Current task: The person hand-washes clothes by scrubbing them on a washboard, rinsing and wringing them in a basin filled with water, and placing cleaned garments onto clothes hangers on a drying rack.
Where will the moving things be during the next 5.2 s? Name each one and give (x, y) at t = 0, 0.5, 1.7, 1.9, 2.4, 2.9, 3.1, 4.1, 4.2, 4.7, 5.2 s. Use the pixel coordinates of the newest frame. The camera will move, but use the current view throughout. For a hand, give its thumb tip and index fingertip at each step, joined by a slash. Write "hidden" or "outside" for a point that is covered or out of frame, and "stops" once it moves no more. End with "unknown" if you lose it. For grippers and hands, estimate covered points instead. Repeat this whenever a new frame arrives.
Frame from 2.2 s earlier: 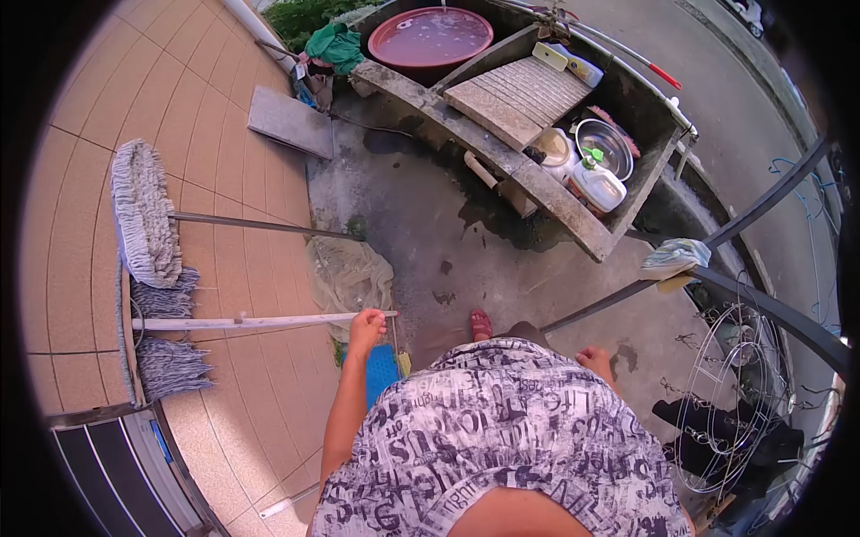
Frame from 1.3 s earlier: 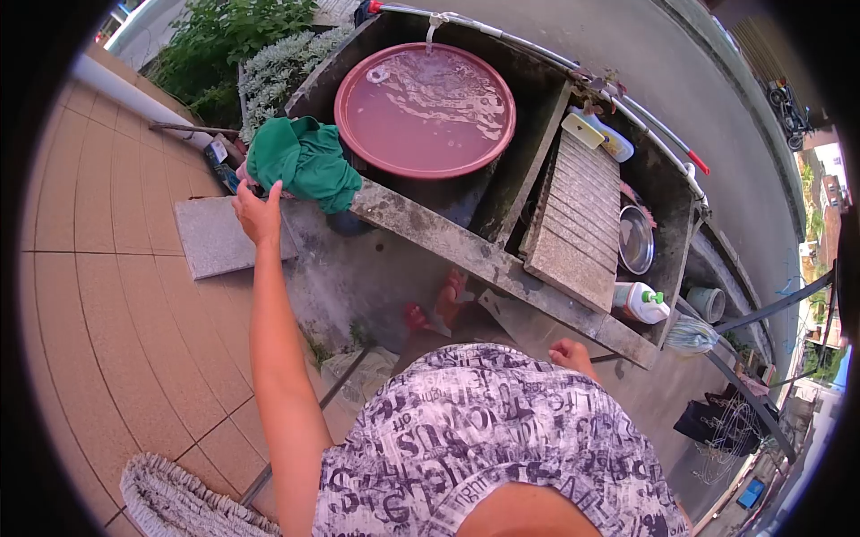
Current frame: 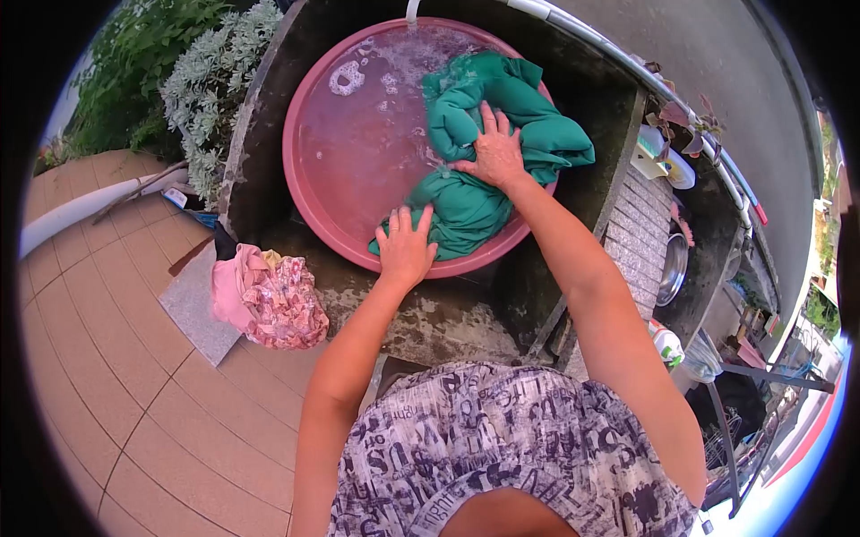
green T-shirt with white print: (490, 148) (468, 190) (614, 242) (630, 252) (618, 237) (615, 243) (628, 250) (643, 258) (643, 256) (631, 239) (444, 173)
left hand: (432, 246)/(424, 207) (409, 174)/(435, 181) (654, 213)/(645, 203) (667, 235)/(657, 223) (662, 208)/(653, 193) (651, 218)/(645, 205) (660, 238)/(651, 219) (649, 278)/(640, 264) (655, 263)/(644, 255) (653, 254)/(636, 230) (340, 187)/(313, 177)
right hand: (460, 170)/(470, 122) (507, 161)/(498, 152) (651, 227)/(648, 225) (665, 243)/(662, 230) (656, 214)/(654, 213) (648, 223)/(651, 221) (652, 251)/(659, 233) (635, 284)/(648, 265) (637, 276)/(650, 254) (661, 222)/(653, 222) (515, 173)/(541, 121)

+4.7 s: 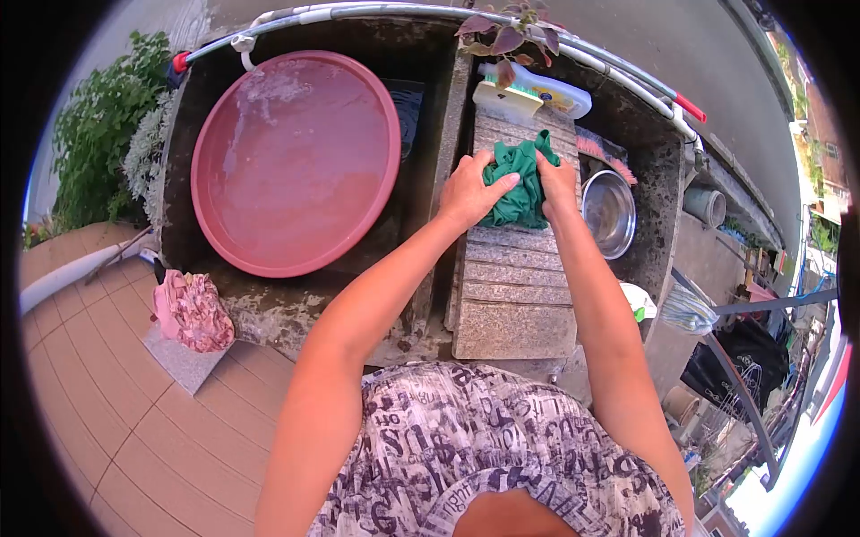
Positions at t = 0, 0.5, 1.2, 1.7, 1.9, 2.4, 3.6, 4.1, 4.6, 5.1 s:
green T-shirt with white print: (517, 184) (282, 183) (298, 174) (520, 182) (536, 211) (538, 205) (544, 232) (556, 210) (545, 205) (528, 196)
left hand: (515, 180)/(492, 164) (222, 211)/(207, 209) (251, 199)/(257, 200) (485, 144)/(518, 136) (538, 193)/(537, 171) (548, 191)/(539, 175) (547, 268)/(540, 245) (561, 197)/(555, 186) (551, 171)/(541, 163) (541, 164)/(525, 159)
right hand: (530, 147)/(530, 154) (328, 153)/(328, 100) (317, 152)/(314, 143) (673, 207)/(606, 154) (569, 169)/(571, 166) (540, 196)/(543, 191) (526, 263)/(548, 236) (537, 227)/(562, 189) (539, 206)/(559, 178) (524, 193)/(543, 167)

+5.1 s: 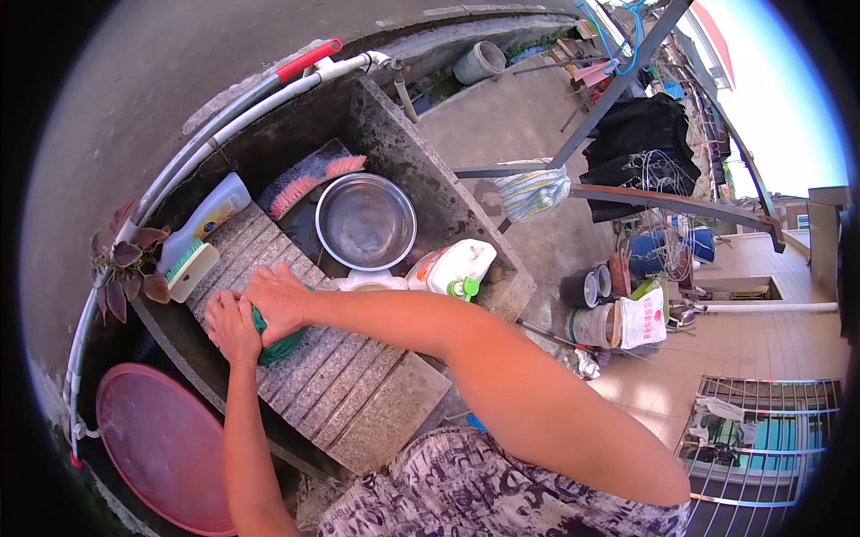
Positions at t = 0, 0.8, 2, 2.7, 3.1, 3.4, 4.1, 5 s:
green T-shirt with white print: (271, 333) (271, 351) (153, 478) (162, 446) (165, 462) (166, 471) (155, 479) (155, 470)
left hand: (249, 300)/(244, 303) (276, 332)/(270, 339) (184, 515)/(173, 518) (180, 469)/(177, 474) (181, 506)/(181, 500) (193, 500)/(178, 500) (112, 483)/(120, 480) (147, 486)/(147, 471)
right hand: (263, 341)/(254, 298) (287, 364)/(272, 341) (170, 428)/(152, 403) (163, 416)/(166, 403) (156, 380)/(162, 371) (199, 425)/(183, 413) (132, 407)/(132, 400) (165, 498)/(164, 489)

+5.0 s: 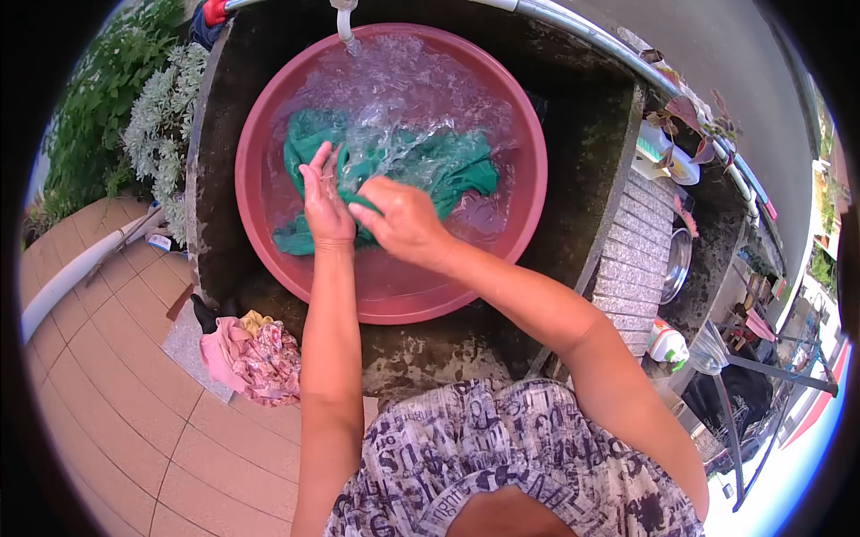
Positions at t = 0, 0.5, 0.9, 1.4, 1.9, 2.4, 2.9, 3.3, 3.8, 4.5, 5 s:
green T-shirt with white print: (383, 172) (389, 182) (397, 204) (370, 232) (250, 379) (372, 173) (380, 210) (396, 489) (692, 440) (585, 296) (598, 274)
left hand: (310, 159)/(334, 146) (364, 191)/(340, 181) (355, 207)/(348, 200) unknown
right hand: (353, 213)/(370, 204) (421, 163)/(440, 140) (479, 153)/(476, 142) unknown

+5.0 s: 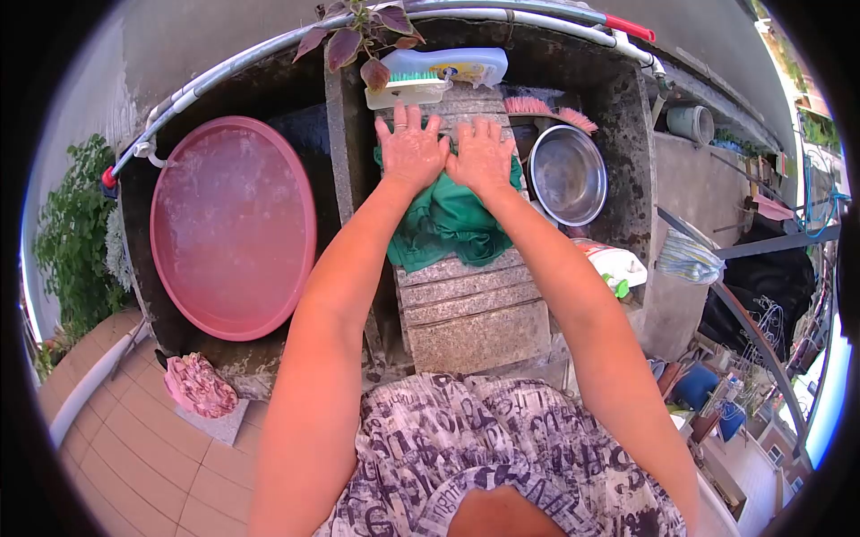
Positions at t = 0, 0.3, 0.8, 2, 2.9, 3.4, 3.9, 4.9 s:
green T-shirt with white print: (447, 212) (451, 243) (449, 235) (458, 226) (208, 229) (223, 235) (235, 237) (276, 237)
left hand: (445, 139)/(429, 126) (460, 240)/(447, 225) (455, 262)/(446, 230) (459, 205)/(451, 204) (220, 281)/(194, 261) (223, 276)/(224, 275) (219, 290)/(223, 286) (241, 239)/(230, 243)
right hand: (451, 148)/(465, 135) (457, 241)/(463, 222) (454, 284)/(464, 234) (452, 241)/(462, 206) (262, 223)/(274, 202) (270, 207)/(272, 198) (287, 163)/(292, 170) (252, 188)/(259, 168)

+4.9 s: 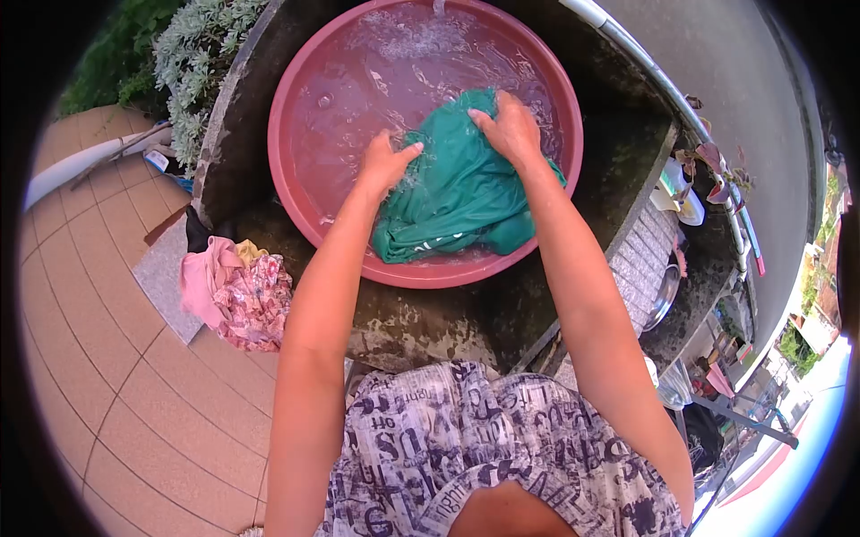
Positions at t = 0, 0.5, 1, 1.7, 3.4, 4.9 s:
green T-shirt with white print: (457, 181) (451, 171) (452, 166) (458, 156) hidden (492, 370)
left hand: (404, 143)/(377, 131) (352, 133)/(332, 125) (349, 180)/(342, 171) (321, 152)/(310, 151) unknown
right hand: (477, 115)/(495, 102) (515, 81)/(518, 81) (542, 156)/(544, 144) (606, 59)/(608, 62) unknown

